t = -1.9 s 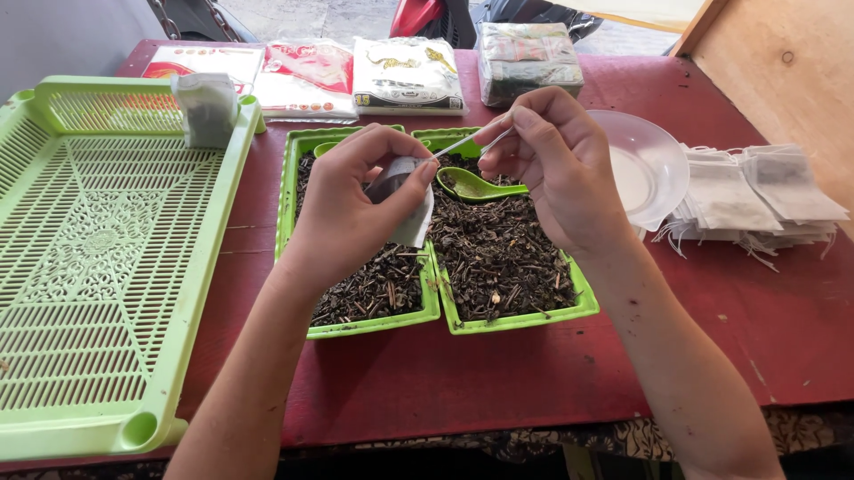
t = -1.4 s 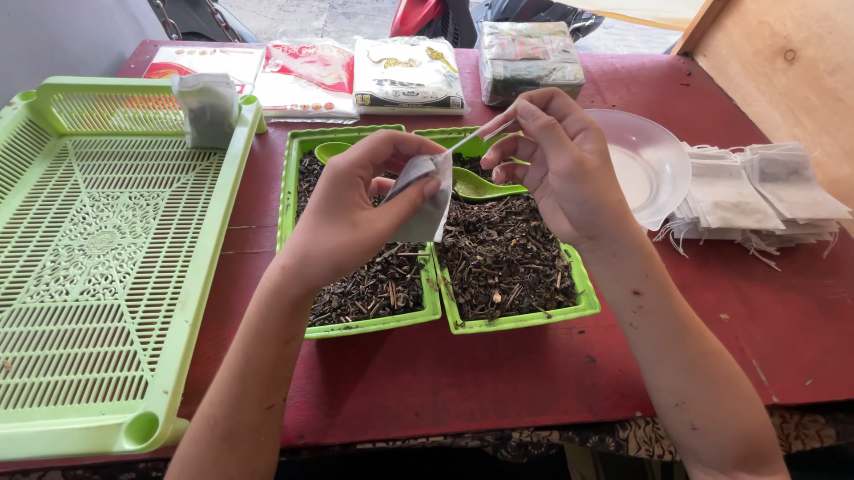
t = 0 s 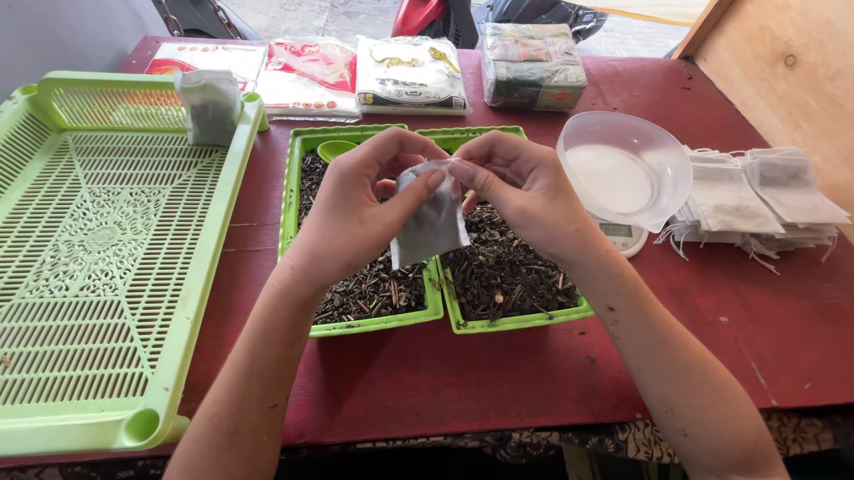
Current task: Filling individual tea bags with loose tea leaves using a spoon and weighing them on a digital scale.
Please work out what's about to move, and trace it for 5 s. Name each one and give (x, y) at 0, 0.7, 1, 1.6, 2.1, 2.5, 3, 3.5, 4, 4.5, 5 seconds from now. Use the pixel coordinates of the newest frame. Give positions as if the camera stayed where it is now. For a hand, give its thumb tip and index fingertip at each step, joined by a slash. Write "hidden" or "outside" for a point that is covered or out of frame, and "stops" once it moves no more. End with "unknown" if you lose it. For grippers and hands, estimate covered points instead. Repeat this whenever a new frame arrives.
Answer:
filled white tea bag: (430, 216) (442, 188) (437, 184) (478, 189) (568, 173) (631, 145) (634, 129) (616, 130) stops
left hand: (443, 174)/(447, 166) (448, 207)/(436, 177) (442, 194)/(431, 172) (464, 200)/(474, 149) (555, 188)/(555, 161) (623, 141)/(613, 131) (627, 115)/(607, 116) (605, 113)/(602, 99) (593, 106)/(604, 107) (603, 105)/(600, 102) (650, 153)/(636, 151)
right hand: (455, 171)/(452, 171) (475, 148)/(474, 151) (478, 143)/(455, 168) (511, 180)/(515, 178) (586, 189)/(583, 176) (640, 147)/(664, 140) (642, 129)/(653, 111) (631, 128)/(645, 113) (650, 115)/(649, 111) (648, 114)/(646, 109) (700, 93)/(697, 102)

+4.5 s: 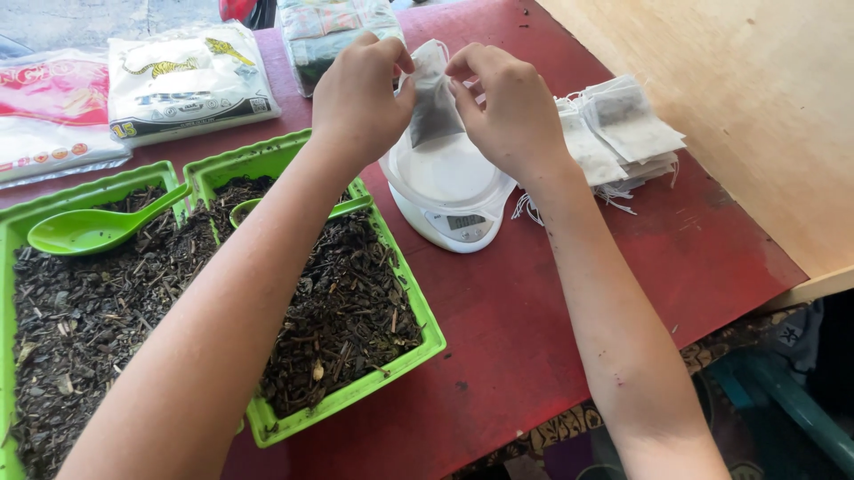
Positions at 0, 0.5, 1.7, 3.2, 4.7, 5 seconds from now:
left hand: (408, 80)/(406, 76) (422, 159)/(416, 155) (322, 186)/(303, 165) (362, 225)/(336, 176) (414, 74)/(397, 79) (416, 67)/(415, 62)
right hand: (452, 84)/(448, 79) (484, 54)/(487, 65) (468, 70)/(469, 87) (489, 78)/(481, 79) (439, 124)/(452, 102) (453, 114)/(474, 93)

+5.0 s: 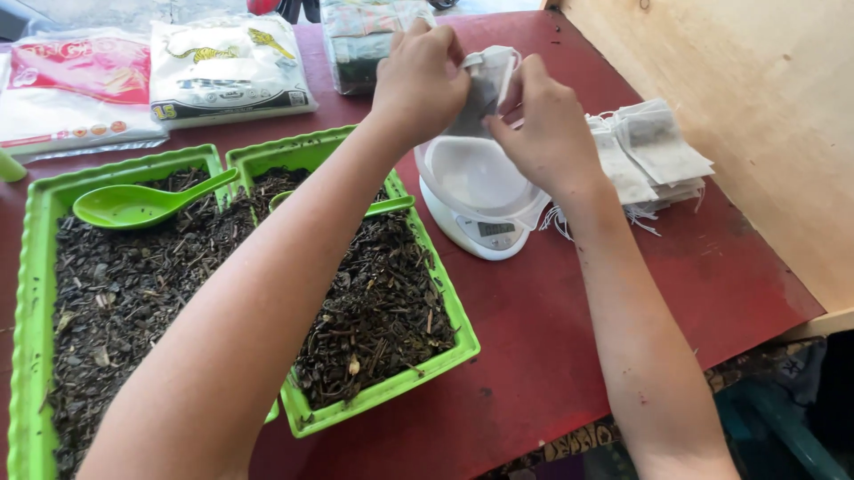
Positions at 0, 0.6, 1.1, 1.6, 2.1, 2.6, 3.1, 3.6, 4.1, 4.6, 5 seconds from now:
filled white tea bag: (483, 93) (434, 131) (294, 283) (29, 326) outside outside outside outside stops
left hand: (456, 73)/(455, 69) (423, 75)/(414, 95) (279, 239)/(252, 244) outside outside outside outside outside outside (127, 219)/(139, 152) (192, 197)/(225, 160)
right hand: (490, 122)/(515, 104) (463, 88)/(461, 94) (333, 197)/(352, 194) (51, 316)/(53, 286) outside outside outside outside (85, 235)/(64, 187) (354, 218)/(345, 208) (495, 158)/(491, 173)

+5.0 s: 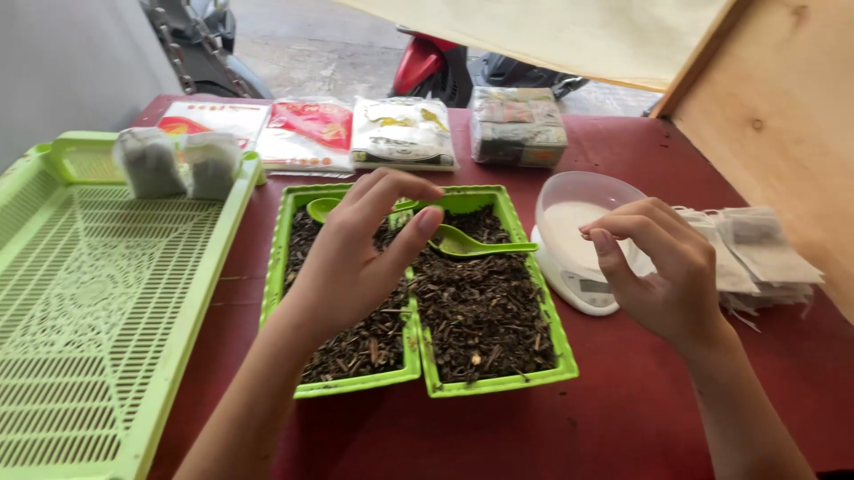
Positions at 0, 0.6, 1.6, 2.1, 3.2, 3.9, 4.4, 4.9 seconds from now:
empty white tea bag: (722, 259) (722, 259) (730, 256) (748, 240) (456, 254) (387, 223) (421, 234) (421, 256)
left hand: (434, 215)/(438, 199) (453, 259)/(457, 233) (675, 278)/(683, 260) (698, 248)/(719, 225) (449, 232)/(454, 224) (392, 210)/(386, 208) (425, 241)/(412, 240) (434, 250)/(426, 244)
right hand: (599, 228)/(594, 238) (692, 223)/(684, 226) (706, 268)/(707, 268) (779, 221)/(779, 214) (469, 232)/(473, 227) (454, 230)/(456, 198) (445, 251)/(458, 227) (444, 248)/(448, 246)

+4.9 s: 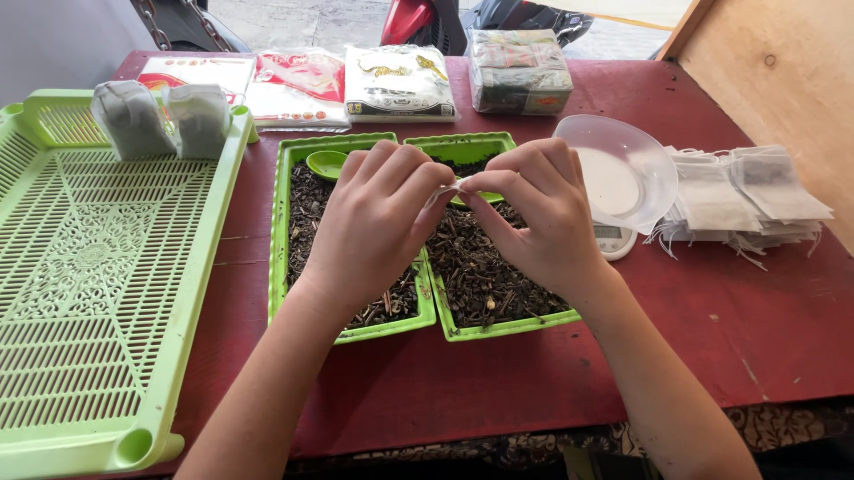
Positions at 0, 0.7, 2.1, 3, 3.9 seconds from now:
empty white tea bag: (448, 189) (448, 173) (436, 176) (450, 190) (413, 166)
left hand: (454, 191)/(445, 185) (440, 190)/(448, 176) (420, 167)/(420, 163) (441, 205)/(429, 196) (415, 182)/(399, 180)
right hand: (464, 189)/(468, 186) (468, 193)/(463, 185) (480, 187)/(481, 182) (484, 181)/(484, 172) (510, 190)/(516, 187)

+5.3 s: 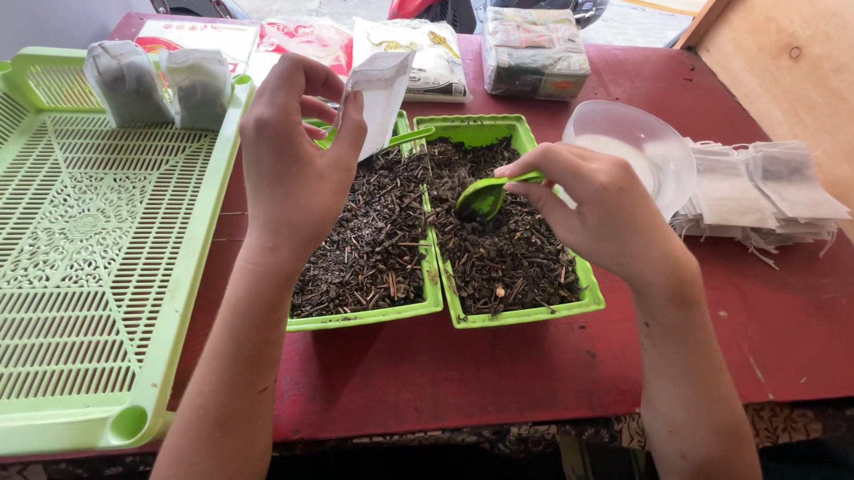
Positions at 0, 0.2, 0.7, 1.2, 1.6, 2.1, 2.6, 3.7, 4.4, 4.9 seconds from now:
green plastic spoon: (491, 195) (491, 192) (505, 140) (505, 136) (503, 156) (501, 147) (501, 160) (502, 126) (507, 159) (514, 166)
right hand: (512, 192)/(510, 176) (506, 190)/(503, 177) (518, 155)/(526, 145) (521, 146)/(531, 139) (523, 150)/(527, 151) (531, 138)/(531, 132) (549, 164)/(539, 148) (533, 142)/(521, 123) (531, 160)/(517, 157) (525, 159)/(520, 165)

